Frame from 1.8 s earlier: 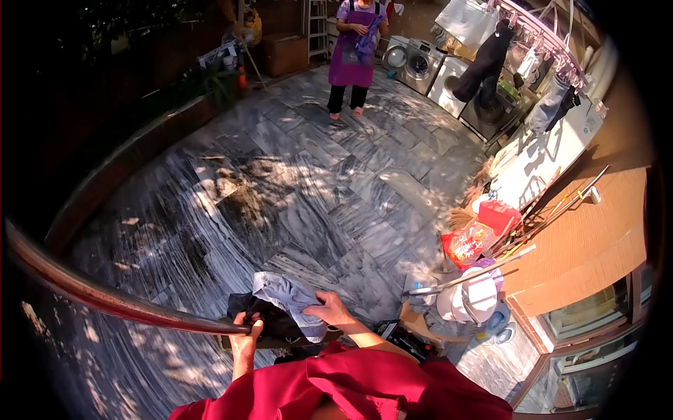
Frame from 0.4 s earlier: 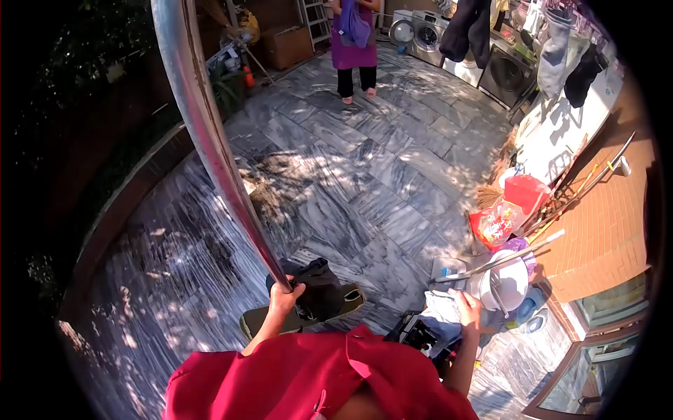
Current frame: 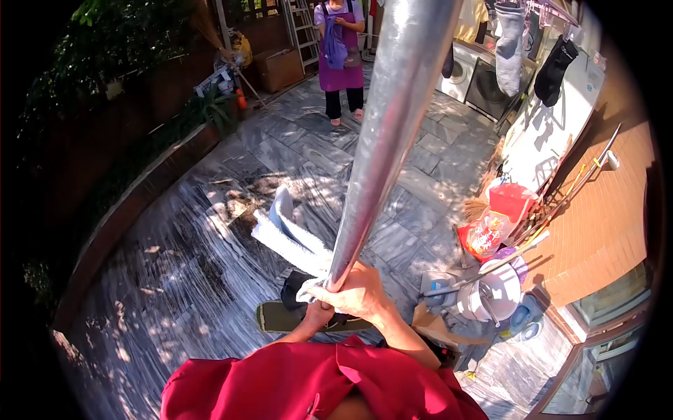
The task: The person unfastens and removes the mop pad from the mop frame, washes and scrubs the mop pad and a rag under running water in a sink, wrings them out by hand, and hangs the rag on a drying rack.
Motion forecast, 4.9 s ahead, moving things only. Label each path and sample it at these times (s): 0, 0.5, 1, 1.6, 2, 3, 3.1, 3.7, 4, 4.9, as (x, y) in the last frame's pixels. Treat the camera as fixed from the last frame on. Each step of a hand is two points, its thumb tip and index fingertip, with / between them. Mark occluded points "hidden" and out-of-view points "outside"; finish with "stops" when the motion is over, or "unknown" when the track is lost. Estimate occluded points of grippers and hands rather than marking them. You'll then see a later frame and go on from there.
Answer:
metal mop handle with blue grip and wire frame: (368, 189) (500, 231) (470, 240) (469, 260) (446, 318) (437, 356) (439, 353) (437, 324) (434, 316) (429, 318)
olive mop pad with gray fringe: (289, 317) (341, 320) (371, 276) (380, 256) (383, 253) (418, 275) (421, 276) (425, 242) (429, 237) (438, 246)
light blue rag: (292, 241) (383, 281) (419, 245) (431, 251) (416, 295) (434, 314) (437, 312) (438, 279) (439, 272) (442, 282)
black plastic trash bag: (298, 291) (341, 293) (236, 294) (232, 347) (249, 276) (315, 256) (328, 249) (430, 233) (437, 244) (417, 254)
left hand: (341, 304)/(335, 291) (299, 276)/(302, 283) (217, 296)/(221, 304) (202, 312)/(203, 317) (238, 276)/(240, 282) (326, 227)/(322, 230) (345, 223)/(342, 223) (439, 204)/(436, 206) (449, 215)/(447, 217) (440, 237)/(442, 235)
right hand: (314, 292)/(324, 277) (395, 282)/(401, 289) (433, 242)/(437, 247) (447, 249)/(450, 250) (426, 291)/(430, 292) (426, 317)/(432, 317) (428, 316)/(434, 316) (428, 285)/(435, 285) (428, 282)/(435, 280) (428, 288)/(436, 287)

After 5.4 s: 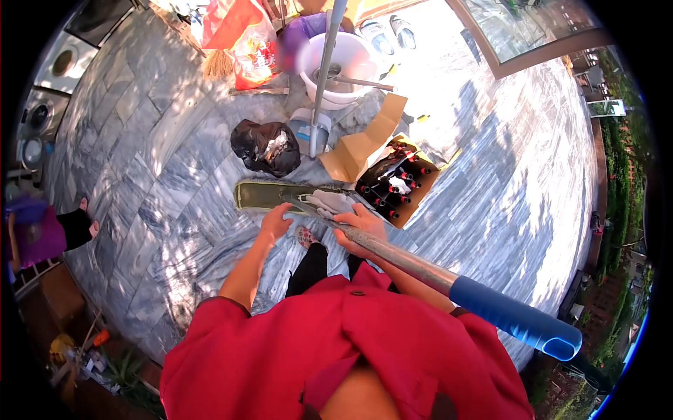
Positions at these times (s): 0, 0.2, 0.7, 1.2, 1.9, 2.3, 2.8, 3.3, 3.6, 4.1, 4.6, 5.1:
metal mop handle with blue grip and wire frame: (384, 250) (383, 248) (196, 165) (119, 257) (152, 230) (192, 204) (189, 203) (186, 191) (186, 193) (182, 196) (135, 279) (144, 403)
olive mop pad with gray fringe: (282, 196) (282, 198) (290, 210) (246, 223) (254, 179) (273, 158) (259, 155) (262, 156) (263, 155) (262, 157) (198, 243) (203, 335)
light blue rag: (332, 203) (335, 205) (390, 223) (408, 230) (411, 86) (358, 53) (358, 44) (371, 47) (370, 65) (375, 99) (319, 191) (286, 190)
left hand: (291, 221)/(290, 205) (323, 220)/(321, 202) (252, 173)/(252, 184) (140, 229)/(147, 239) (131, 218)/(140, 227) (154, 209)/(154, 216) (174, 188)/(173, 204) (176, 178)/(173, 193) (175, 178)/(172, 190) (162, 190)/(162, 193) (155, 252)/(160, 256) (145, 371)/(157, 374)
right hand: (338, 235)/(339, 219) (334, 234)/(337, 217) (411, 218)/(410, 208) (425, 213)/(426, 204) (428, 68)/(423, 67) (377, 40)/(375, 43) (374, 39)/(370, 36) (385, 41)/(379, 41) (385, 61)/(375, 58) (389, 89)/(378, 90) (336, 164)/(320, 165) (285, 164)/(281, 170)

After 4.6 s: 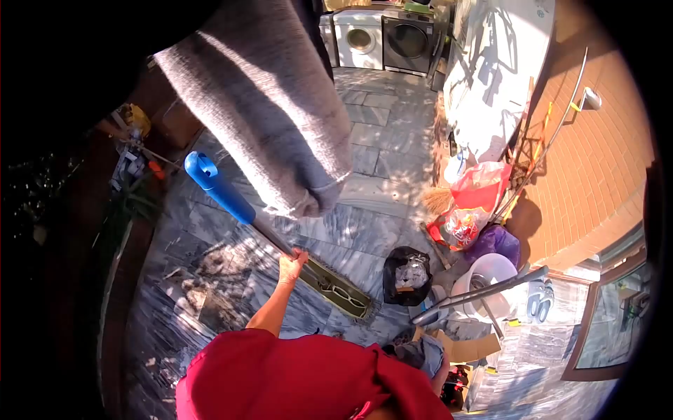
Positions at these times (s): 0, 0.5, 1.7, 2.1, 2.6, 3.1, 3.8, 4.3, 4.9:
metal mop handle with blue grip and wire frame: (271, 238) (161, 267) (73, 262) (99, 238) (104, 191) (112, 172) (128, 147) (138, 118) (162, 90)
olive mop pad with gray fringe: (331, 288) (277, 329) (117, 253) (152, 211) (144, 187) (147, 179) (155, 142) (167, 118) (184, 91)
light blue rag: (421, 353) (411, 325) (196, 318) (164, 273) (144, 222) (209, 166) (201, 129) (213, 113) (222, 88)
left hand: (305, 252)/(303, 257) (202, 272)/(205, 286) (84, 251)/(88, 261) (87, 212)/(87, 213) (152, 206)/(152, 207) (134, 174)/(133, 178) (142, 146)/(141, 148) (153, 121)/(152, 122) (174, 92)/(172, 93)
right hand: (445, 351)/(437, 342) (423, 321)/(417, 320) (137, 295)/(137, 283) (122, 235)/(126, 231) (101, 177)/(106, 173) (178, 128)/(178, 131) (181, 103)/(181, 105) (198, 89)/(198, 90) (211, 68)/(212, 69)

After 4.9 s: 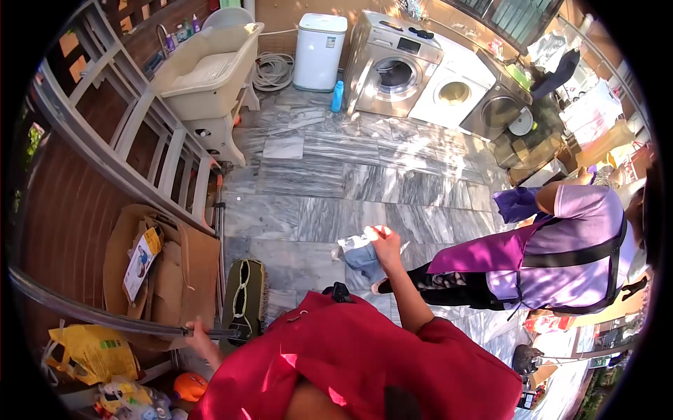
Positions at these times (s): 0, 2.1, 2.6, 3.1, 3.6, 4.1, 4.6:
metal mop handle with blue grip and wire frame: (142, 327) hidden hidden hidden (201, 48) (194, 54) (193, 50)
olive mop pad with gray fringe: (243, 304) hidden hidden (233, 67) (235, 61) (231, 68) (224, 71)
light blue rag: (361, 257) (203, 69) stops

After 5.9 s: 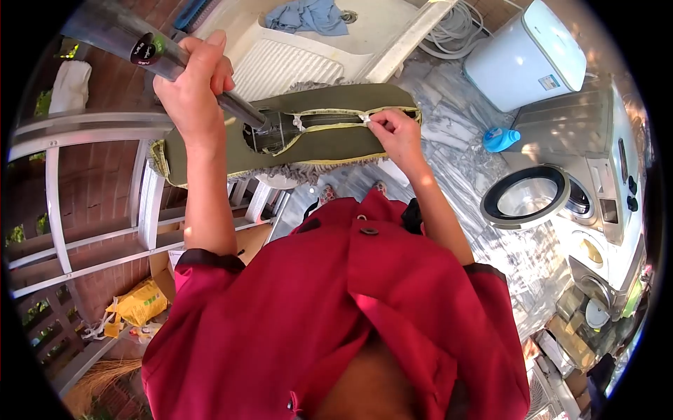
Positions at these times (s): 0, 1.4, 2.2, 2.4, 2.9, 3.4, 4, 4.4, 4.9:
metal mop handle with blue grip and wire frame: (158, 55) (123, 67) (127, 70) (129, 75) (129, 81) (118, 81) (120, 76) (108, 95) (55, 133)
left hand: (218, 35)/(211, 69) (162, 48)/(161, 78) (165, 51)/(164, 82) (164, 54)/(162, 82) (152, 56)/(155, 82) (158, 62)/(158, 88) (163, 54)/(158, 87) (152, 68)/(151, 99) (78, 93)/(91, 133)
right hand: (370, 123)/(373, 121) (371, 119)/(378, 121) (369, 81)/(372, 74) (309, 126)/(310, 119) (311, 115)/(312, 113) (304, 122)/(309, 122) (322, 93)/(326, 89) (394, 115)/(395, 92) (402, 87)/(397, 86)

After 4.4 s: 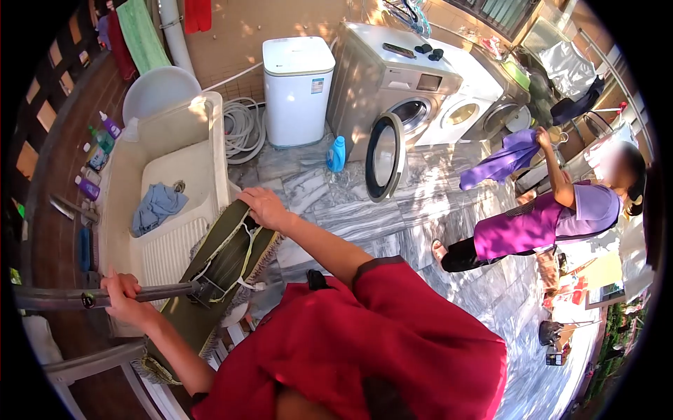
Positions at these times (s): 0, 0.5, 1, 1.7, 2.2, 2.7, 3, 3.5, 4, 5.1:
metal mop handle with blue grip and wire frame: (89, 299) (66, 334) (94, 301) (48, 216) (131, 127) (313, 58) (372, 70) (317, 6) outside (222, 64)
olive mop pad with gray fringe: (210, 283) (216, 279) (170, 267) (176, 247) (179, 238) stops
left hand: (108, 270)/(119, 292) (72, 292)/(94, 321) (44, 307)/(60, 332) unknown
right hand: (251, 211)/(238, 199) (239, 193)/(237, 196) (249, 220)/(261, 223) (186, 198)/(183, 196) (333, 139)/(324, 136) (385, 26)/outside outside outside outside (228, 40)/(228, 42)

